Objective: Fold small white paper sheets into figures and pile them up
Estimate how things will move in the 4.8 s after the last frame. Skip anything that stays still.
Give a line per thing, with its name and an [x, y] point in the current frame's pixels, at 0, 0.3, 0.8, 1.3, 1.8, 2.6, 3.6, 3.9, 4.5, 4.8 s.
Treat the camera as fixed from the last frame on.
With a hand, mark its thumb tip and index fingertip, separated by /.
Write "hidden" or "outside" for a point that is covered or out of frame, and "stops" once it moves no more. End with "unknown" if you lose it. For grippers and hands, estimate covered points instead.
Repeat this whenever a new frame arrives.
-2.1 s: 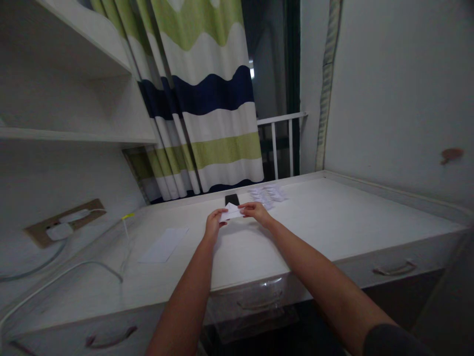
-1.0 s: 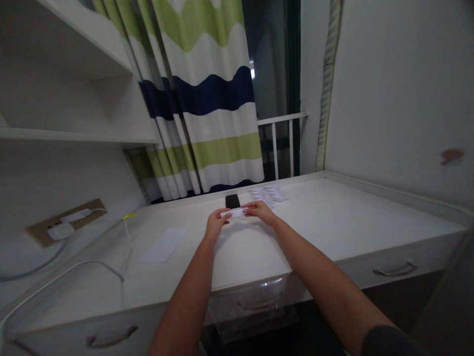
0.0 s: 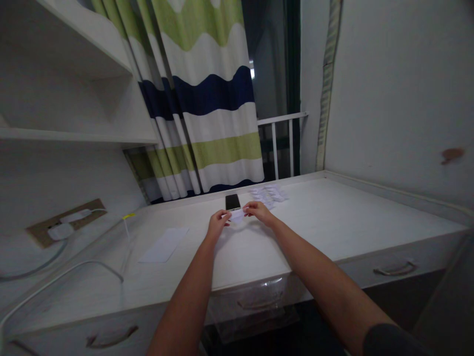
left hand: [232, 214]/[232, 216] [236, 217]/[236, 218] [237, 219]/[237, 220] [233, 214]/[234, 215] [230, 212]/[231, 211] [230, 211]/[231, 212] [240, 220]/[237, 221] [240, 219]/[237, 219] [235, 216]/[232, 212] [235, 217]/[235, 209]

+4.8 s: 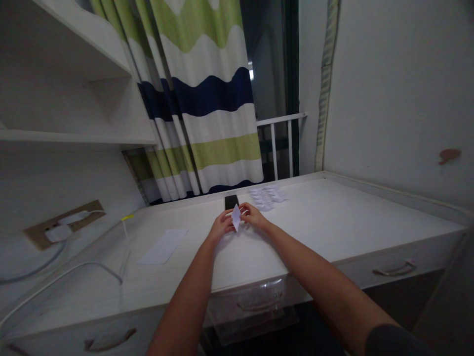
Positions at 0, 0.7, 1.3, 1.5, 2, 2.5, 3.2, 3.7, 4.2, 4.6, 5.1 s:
left hand: [235, 218]/[234, 210] [231, 214]/[232, 215] [238, 221]/[231, 212] [240, 223]/[233, 212] [240, 224]/[236, 214] [239, 218]/[239, 218] [235, 216]/[234, 223] [233, 214]/[233, 221] [235, 216]/[235, 217] [235, 217]/[233, 218] [238, 221]/[237, 216]

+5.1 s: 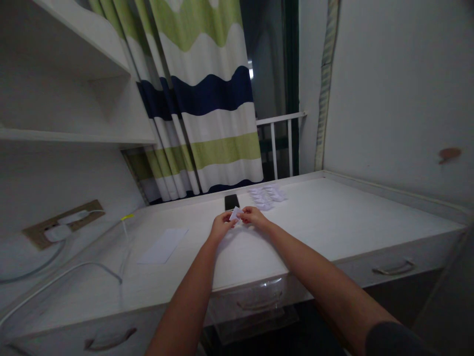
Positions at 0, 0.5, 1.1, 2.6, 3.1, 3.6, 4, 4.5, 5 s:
left hand: [239, 221]/[238, 215] [235, 221]/[234, 215] [235, 222]/[234, 217] [235, 218]/[232, 215] [235, 220]/[236, 215] [234, 221]/[232, 216] [239, 220]/[235, 218] [235, 217]/[232, 211] [234, 216]/[232, 207]

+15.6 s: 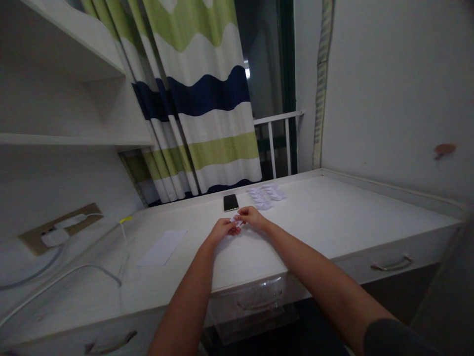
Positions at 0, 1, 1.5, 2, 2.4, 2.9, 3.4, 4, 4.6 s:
left hand: [241, 222]/[239, 227] [236, 217]/[237, 223] [236, 218]/[234, 219] [235, 217]/[233, 218] [233, 215]/[231, 217] [226, 211]/[224, 213] [234, 217]/[227, 215] [236, 219]/[233, 215] [235, 218]/[233, 215]
right hand: [234, 218]/[237, 220] [236, 218]/[238, 220] [234, 219]/[236, 219] [234, 219]/[237, 219] [235, 218]/[238, 218] [236, 213]/[239, 213] [238, 207]/[242, 209] stops

